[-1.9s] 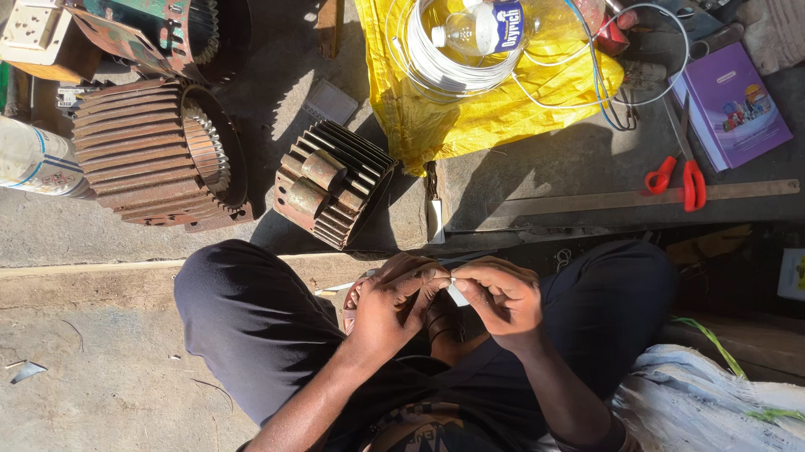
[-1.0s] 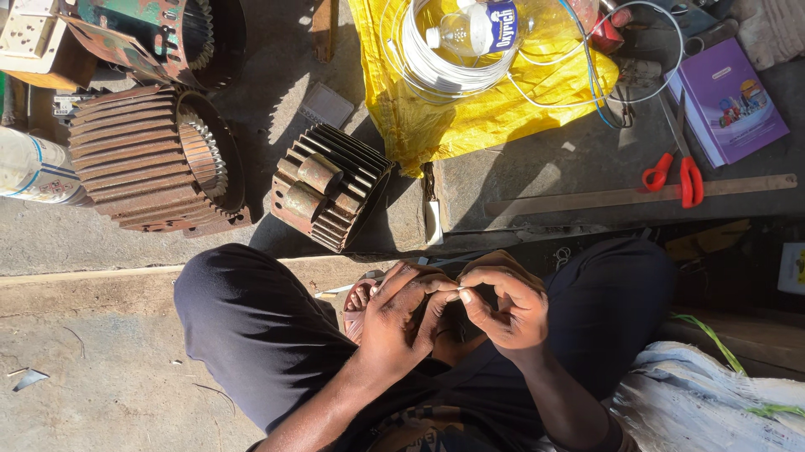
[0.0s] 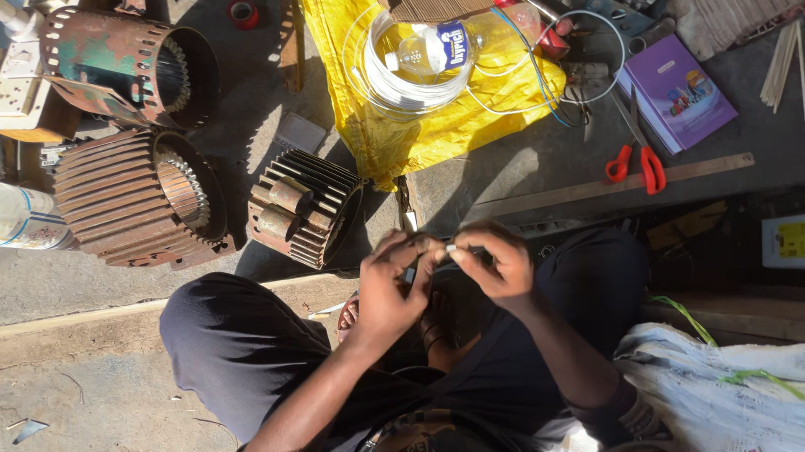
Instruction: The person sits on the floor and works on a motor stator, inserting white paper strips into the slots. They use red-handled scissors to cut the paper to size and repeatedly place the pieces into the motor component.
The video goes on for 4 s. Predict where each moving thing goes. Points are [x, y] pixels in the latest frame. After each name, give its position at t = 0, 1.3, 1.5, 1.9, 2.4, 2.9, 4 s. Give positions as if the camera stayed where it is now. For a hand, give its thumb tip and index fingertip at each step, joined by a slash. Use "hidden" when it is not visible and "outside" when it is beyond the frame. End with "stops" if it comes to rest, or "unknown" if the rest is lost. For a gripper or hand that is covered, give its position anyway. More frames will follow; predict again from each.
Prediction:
white paper strip: [450, 249] [441, 196] [444, 197] [447, 199] [451, 201] [454, 204] hidden
long steel ruler: [613, 185] [617, 190] [614, 195] [617, 177] [615, 188] [619, 195] [558, 177]
left hand: [430, 258]/[437, 248] [471, 254]/[454, 205] [471, 255]/[454, 205] [470, 256]/[455, 207] [461, 206]/[458, 197] [443, 170]/[440, 168] [453, 206]/[445, 201]
right hand: [458, 255]/[458, 243] [467, 193]/[469, 186] [466, 192]/[469, 186] [464, 189]/[470, 180] [478, 187]/[472, 177] [472, 204]/[466, 198] [480, 199]/[466, 189]

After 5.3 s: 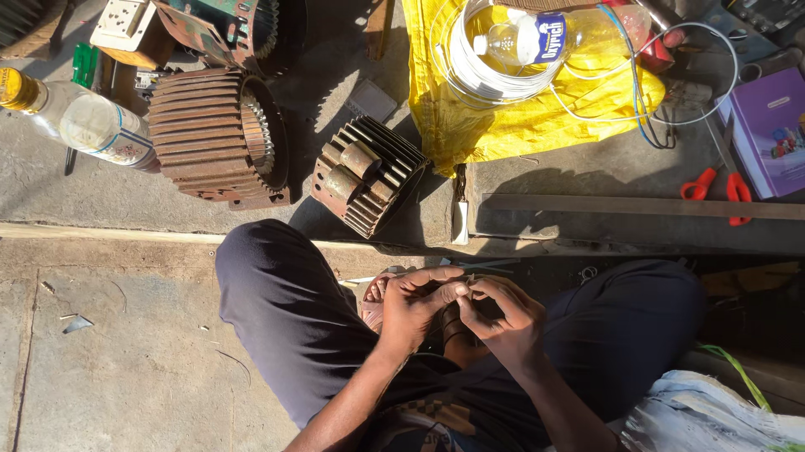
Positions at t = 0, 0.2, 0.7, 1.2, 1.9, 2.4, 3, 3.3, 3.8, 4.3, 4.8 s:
white paper strip: [468, 281] [467, 294] [445, 298] [403, 212] hidden hidden hidden hidden hidden hidden hidden
left hand: [459, 290]/[461, 273] [458, 305]/[466, 285] [436, 302]/[437, 290] [356, 247]/[361, 244] [378, 250]/[365, 240] [379, 250]/[366, 241] [382, 250]/[368, 240] [377, 251]/[365, 241] [376, 250]/[366, 241] [360, 260]/[330, 239] [307, 117]/[313, 128]
right hand: [460, 299]/[469, 281] [460, 315]/[473, 297] [436, 306]/[446, 284] [411, 217]/[406, 206] [403, 205]/[404, 202] [409, 212]/[404, 197] [404, 207]/[398, 201] [399, 207]/[401, 202] [399, 214]/[405, 203] [396, 207]/[401, 202] [420, 210]/[415, 205]

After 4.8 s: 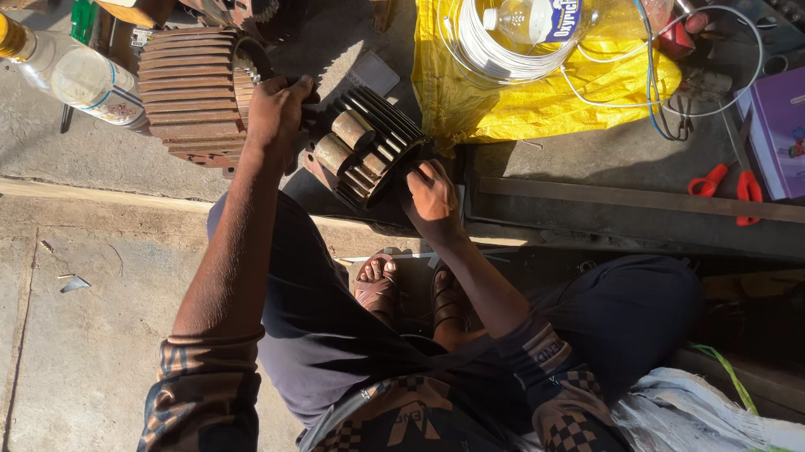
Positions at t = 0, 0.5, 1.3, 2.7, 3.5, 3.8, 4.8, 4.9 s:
white paper strip: hidden hidden hidden [480, 201] [461, 231] [454, 232] [451, 244] [452, 234]
left hand: [306, 81]/[313, 94] [337, 99]/[339, 102] [347, 113]/[346, 113] [433, 265]/[434, 256] [468, 253]/[460, 253] [456, 242]/[458, 250] [443, 238]/[462, 249] [453, 239]/[460, 242]
right hand: [418, 188]/[413, 182] [411, 173]/[414, 165] [405, 177]/[405, 167] [493, 211]/[490, 206] [460, 232]/[462, 232] [521, 195]/[516, 207] [715, 209]/[761, 203] [717, 202]/[760, 197]

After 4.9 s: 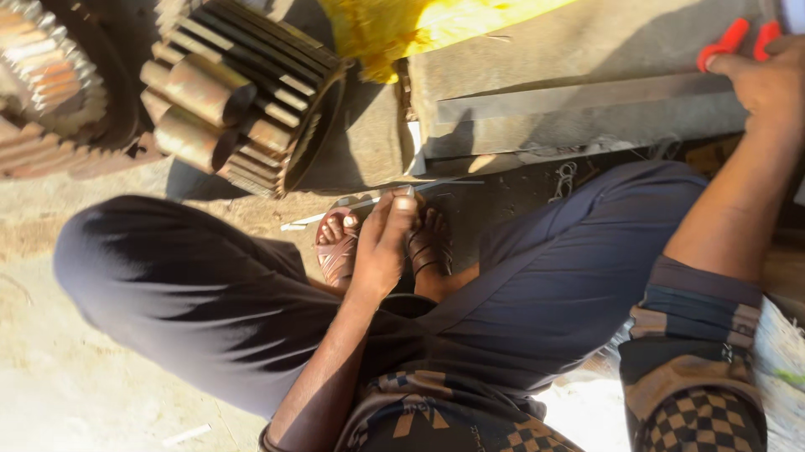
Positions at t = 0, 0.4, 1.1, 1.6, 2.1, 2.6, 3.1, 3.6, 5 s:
white paper strip: [407, 193] [413, 215] [387, 219] [350, 182] [379, 217] [378, 216] [384, 216] stops
red-handled scissors: [742, 40] [761, 26] [571, 159] [351, 314] [325, 315] [332, 308] [341, 300] [349, 296] [365, 291]
left hand: [411, 202]/[421, 199] [438, 220]/[413, 228] [387, 226]/[391, 216] [338, 193]/[348, 180] [371, 217]/[377, 209] [370, 222]/[377, 208] [372, 224]/[376, 205] [374, 223]/[380, 209] [375, 225]/[382, 215]
right hand: [715, 67]/[765, 50] [740, 39]/[781, 29] outside [426, 351]/[409, 308] [412, 347]/[405, 302] [408, 335]/[404, 294] [411, 328]/[405, 296] [405, 327]/[403, 299] [407, 334]/[403, 304]

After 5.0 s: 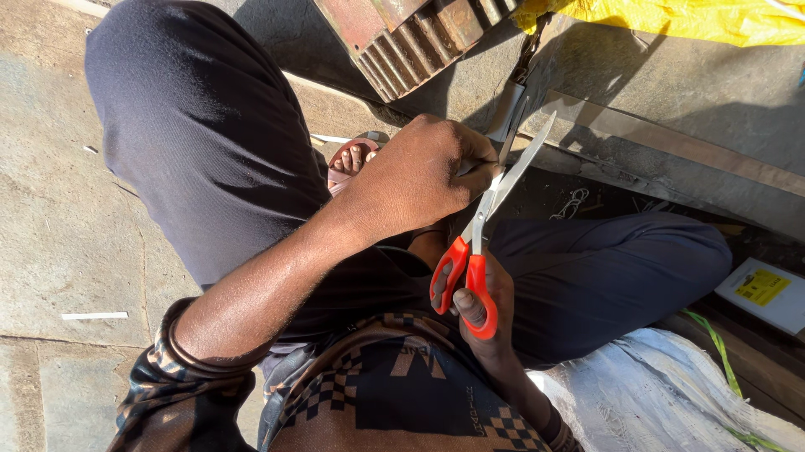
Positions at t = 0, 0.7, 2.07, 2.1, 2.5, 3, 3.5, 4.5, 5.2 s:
white paper strip: [497, 177] [498, 175] [499, 178] [497, 180] [513, 173] [502, 186] [501, 183] [499, 187] [520, 165]
red-handled scissors: [475, 235] [477, 233] [713, 105] [713, 104] [726, 104] stops
left hand: [489, 175]/[493, 170] [490, 179]/[494, 168] [497, 174]/[505, 158] [499, 173]/[504, 157] [507, 167]/[514, 155] [500, 169]/[498, 157] [496, 172]/[500, 161] [491, 161]/[503, 147] [495, 172]/[517, 154]
right hand: [466, 295]/[448, 266] [461, 286]/[453, 270] [725, 149]/[743, 114] [727, 147]/[746, 111] [536, 182]/[554, 146] [505, 169]/[511, 161] [505, 169]/[511, 162] [507, 165]/[508, 157] [514, 171]/[521, 158]

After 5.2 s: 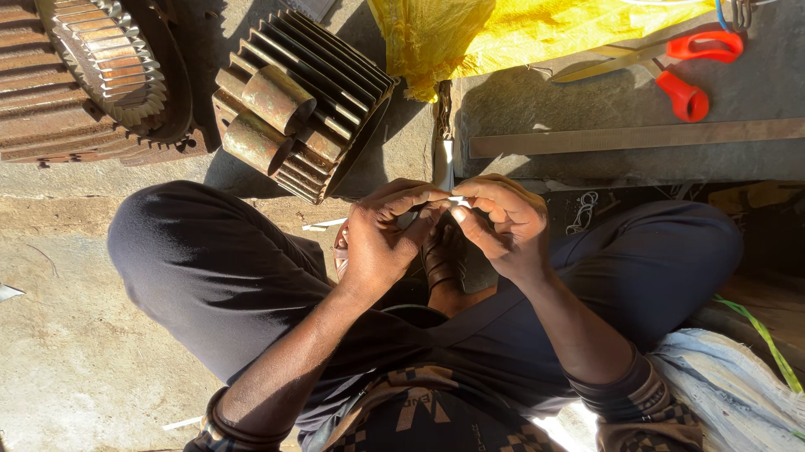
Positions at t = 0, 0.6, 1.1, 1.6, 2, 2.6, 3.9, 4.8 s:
white paper strip: [458, 201] [456, 207] [461, 211] [459, 221] [454, 225] [451, 219] [444, 211] [444, 191]
left hand: [436, 216]/[446, 196] [449, 220]/[454, 202] [449, 227]/[451, 206] [447, 221]/[448, 207] [441, 214]/[445, 203] [438, 209]/[439, 201] [439, 225]/[439, 214] [418, 192]/[422, 182]
right hand: [458, 206]/[459, 193] [465, 209]/[468, 199] [459, 217]/[466, 199] [459, 213]/[465, 202] [462, 212]/[459, 201] [451, 215]/[451, 197] [449, 215]/[449, 211] [453, 209]/[447, 201]

